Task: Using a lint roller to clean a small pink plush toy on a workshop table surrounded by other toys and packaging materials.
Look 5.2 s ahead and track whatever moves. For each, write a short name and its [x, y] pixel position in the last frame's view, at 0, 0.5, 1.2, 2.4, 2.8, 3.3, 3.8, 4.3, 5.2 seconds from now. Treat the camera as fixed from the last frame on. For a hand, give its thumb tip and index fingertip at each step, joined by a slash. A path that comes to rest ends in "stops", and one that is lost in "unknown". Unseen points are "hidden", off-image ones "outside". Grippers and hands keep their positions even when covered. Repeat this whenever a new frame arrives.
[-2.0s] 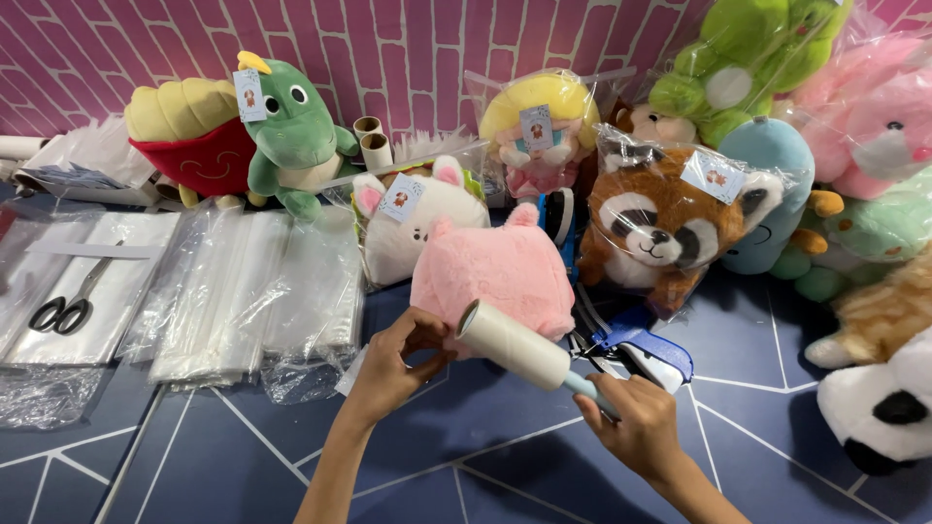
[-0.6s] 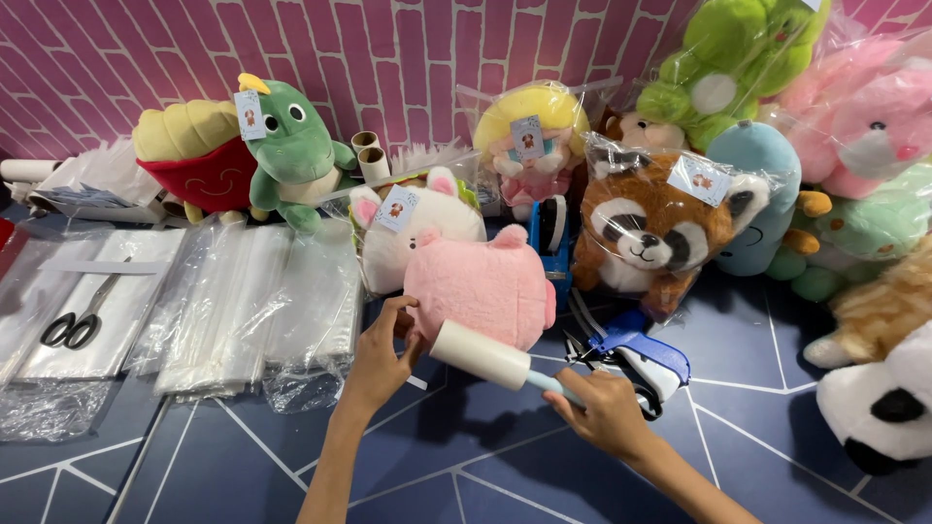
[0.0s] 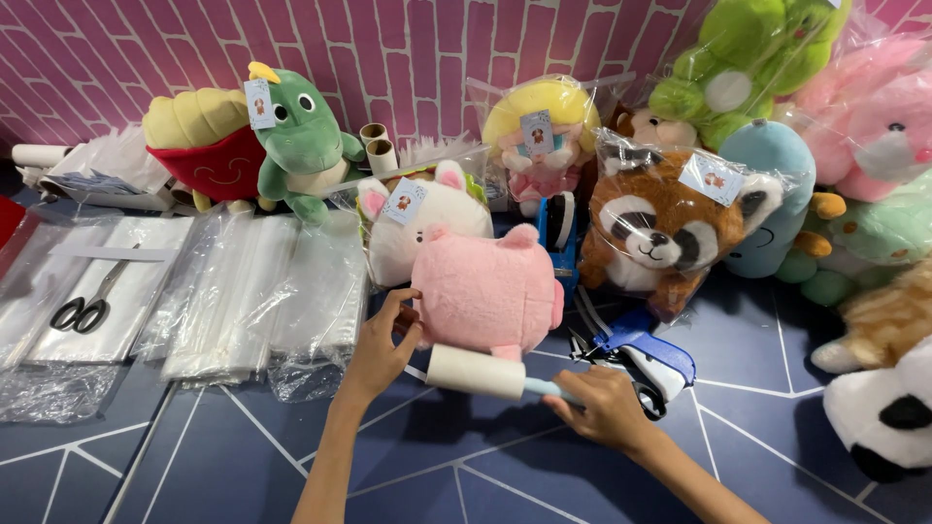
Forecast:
small pink pig plush: [485, 293] [480, 278] [460, 298] [473, 288] [474, 288] [481, 302] [490, 306] [474, 295] [464, 287]
lint roller with light blue handle: [495, 377] [506, 347] [519, 303] [488, 359] [506, 336] [560, 274] [585, 262] [567, 292] [494, 357]
left hand: [420, 326]/[421, 300] [419, 315]/[424, 288] [406, 309]/[393, 295] [412, 310]/[404, 300] [417, 312]/[408, 301] [428, 326]/[444, 311] [429, 324]/[445, 312] [404, 304]/[417, 292] [391, 304]/[403, 290]
right hand: [545, 397]/[560, 390] [554, 379]/[566, 377] [557, 356]/[561, 358] [534, 389]/[546, 384] [547, 376]/[558, 374] [594, 325]/[607, 344] [616, 321]/[624, 340] [599, 346]/[590, 345] [536, 388]/[552, 378]

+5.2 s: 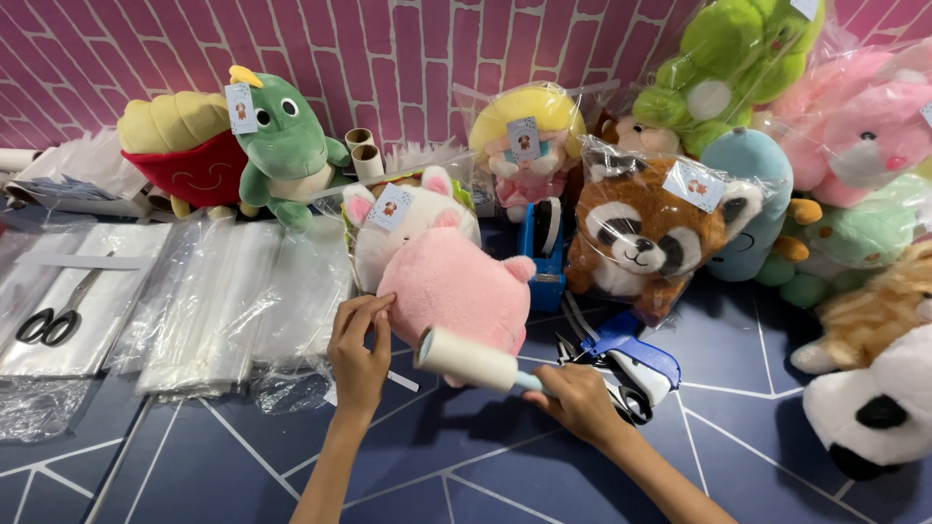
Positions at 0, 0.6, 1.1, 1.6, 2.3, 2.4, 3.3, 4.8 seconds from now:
small pink pig plush: [454, 295] [453, 300] [453, 300] [454, 306] [431, 285] [449, 293] [481, 296] [481, 291]
lint roller with light blue handle: [485, 365] [479, 381] [483, 377] [555, 286] [544, 288] [563, 302] [558, 277] [558, 315]
left hand: [380, 313]/[392, 298] [377, 315]/[372, 305] [377, 317]/[379, 303] [373, 309]/[376, 317] [368, 326]/[367, 321] [392, 330]/[385, 329] [481, 357]/[472, 342] [465, 339]/[480, 338]
right hand: [527, 396]/[542, 385] [531, 406]/[542, 389] [534, 399]/[546, 391] [585, 342]/[588, 346] [568, 349]/[554, 354] [581, 364]/[566, 357] [578, 345]/[575, 346] [585, 373]/[588, 352]

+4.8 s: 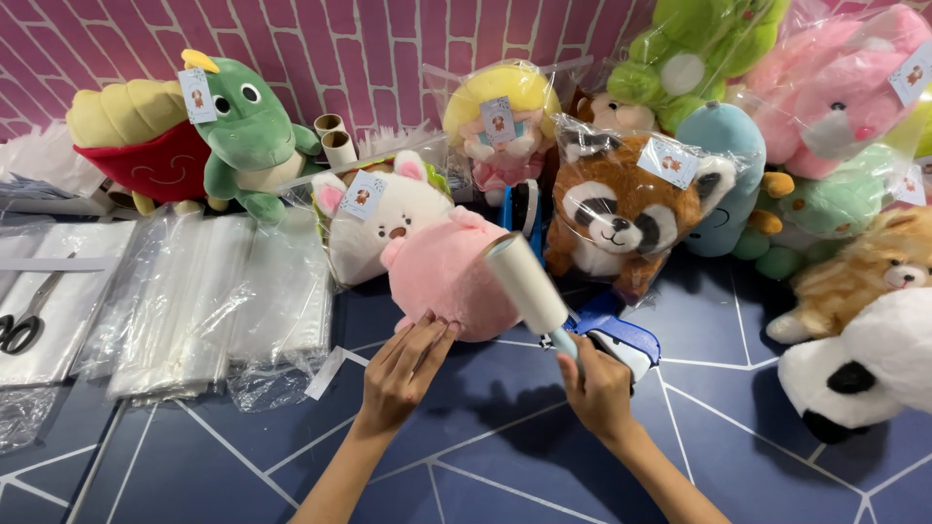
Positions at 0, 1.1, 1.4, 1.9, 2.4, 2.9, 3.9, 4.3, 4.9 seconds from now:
lint roller with light blue handle: [536, 298] [521, 323] [545, 295] [550, 286] [552, 279] [528, 305] [534, 302] [549, 289] [484, 321]
left hand: [440, 328]/[454, 327] [439, 334]/[459, 322] [442, 338]/[465, 322] [439, 341]/[459, 323] [443, 334]/[460, 324] [447, 333]/[458, 324] [416, 329]/[425, 333] [416, 330]/[422, 332] [435, 340]/[424, 341]
right hand: [563, 356]/[566, 334] [549, 379]/[548, 356] [560, 359]/[559, 342] [563, 351]/[561, 340] [571, 344]/[562, 336] [551, 367]/[550, 355] [558, 367]/[553, 351] [566, 356]/[563, 346] [542, 361]/[550, 348]

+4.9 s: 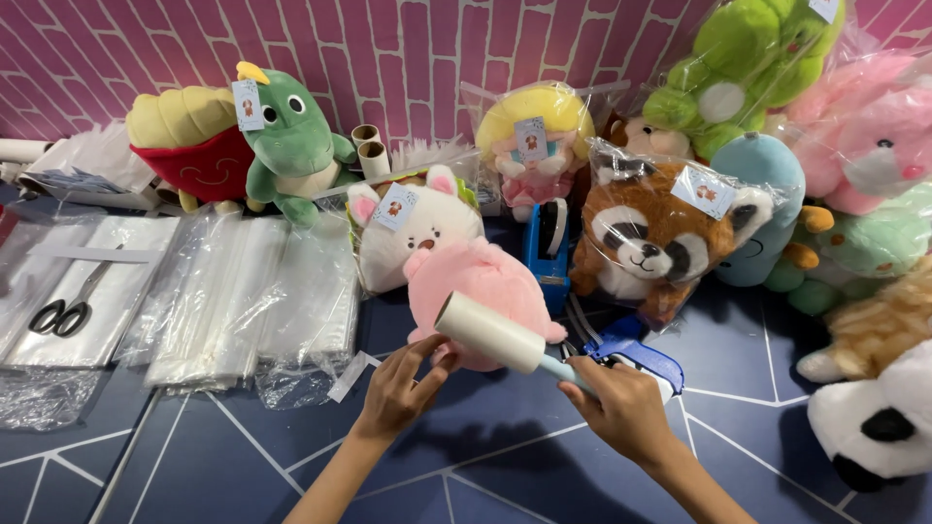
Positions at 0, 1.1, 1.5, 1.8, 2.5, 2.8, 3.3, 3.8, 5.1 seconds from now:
lint roller with light blue handle: [508, 341] [528, 314] [525, 288] [555, 259] [522, 302] [554, 252] [557, 268] [543, 280] [547, 261]
left hand: [460, 356]/[450, 358] [448, 362]/[440, 360] [448, 364]/[444, 362] [437, 364]/[441, 362] [434, 366]/[442, 361] [438, 365]/[442, 364] [452, 366]/[444, 361] [436, 360]/[438, 363] [435, 304]/[437, 301]
right hand: [564, 385]/[572, 372] [582, 360]/[583, 347] [590, 323]/[600, 320] [611, 304]/[629, 308] [586, 331]/[597, 337] [606, 304]/[615, 312] [610, 312]/[623, 319] [605, 321]/[627, 330] [583, 327]/[590, 342]

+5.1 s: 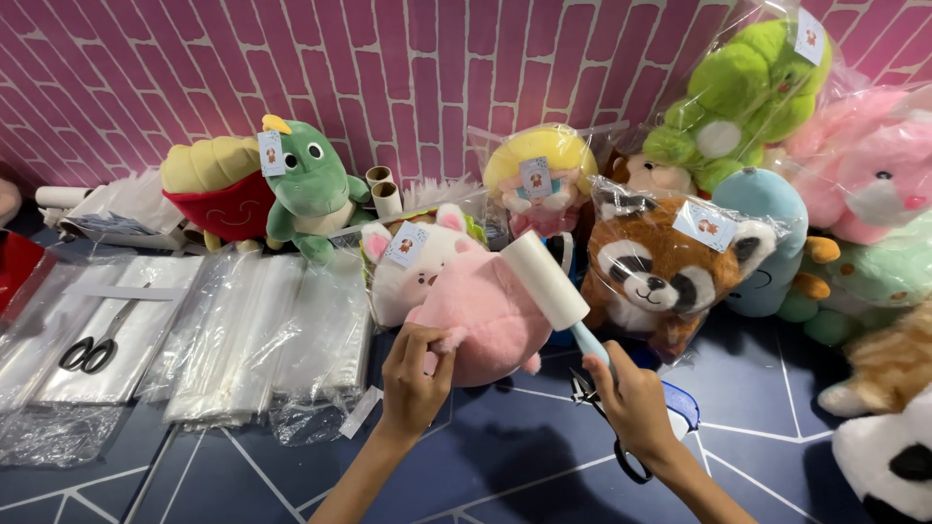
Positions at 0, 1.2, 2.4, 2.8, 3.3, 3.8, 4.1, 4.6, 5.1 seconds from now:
small pink pig plush: [482, 317] [482, 309] [473, 308] [472, 311] [459, 308] [461, 308] [458, 308] [463, 307] [466, 304]
lint roller with light blue handle: [555, 295] [519, 344] [553, 335] [562, 337] [552, 345] [530, 362] [552, 336] [508, 374] [474, 390]
left hand: [445, 340]/[446, 337] [456, 330]/[460, 338] [430, 335]/[449, 335] [434, 328]/[435, 323] [422, 318]/[426, 315] [421, 319]/[424, 319] [419, 317]/[423, 316] [417, 320]/[424, 317] [410, 324]/[421, 320]
right hand: [592, 361]/[600, 376] [543, 423]/[537, 413] [567, 414]/[556, 403] [574, 416]/[562, 403] [553, 422]/[551, 407] [539, 425]/[552, 405] [554, 408]/[564, 395] [533, 431]/[542, 410] [516, 435]/[523, 416]

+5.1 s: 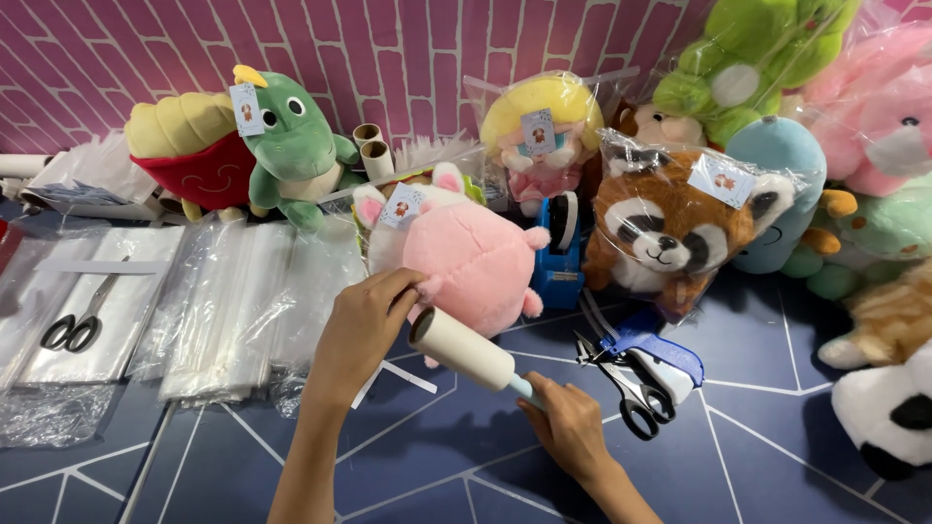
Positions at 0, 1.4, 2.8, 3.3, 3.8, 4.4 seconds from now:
small pink pig plush: [469, 271] [461, 272] [461, 280] [467, 276] [467, 279] [471, 290]
lint roller with light blue handle: [478, 357] [471, 352] [538, 286] [534, 289] [554, 253] [533, 259]
left hand: [410, 294]/[422, 289] [393, 292]/[397, 286] [400, 300]/[404, 291] [406, 299]/[410, 290] [407, 307]/[413, 292] [427, 325]/[431, 320]
right hand: [522, 400]/[527, 381] [517, 366]/[525, 347] [556, 341]/[559, 322] [554, 344]/[557, 325] [572, 319]/[565, 314] [598, 321]/[600, 303]

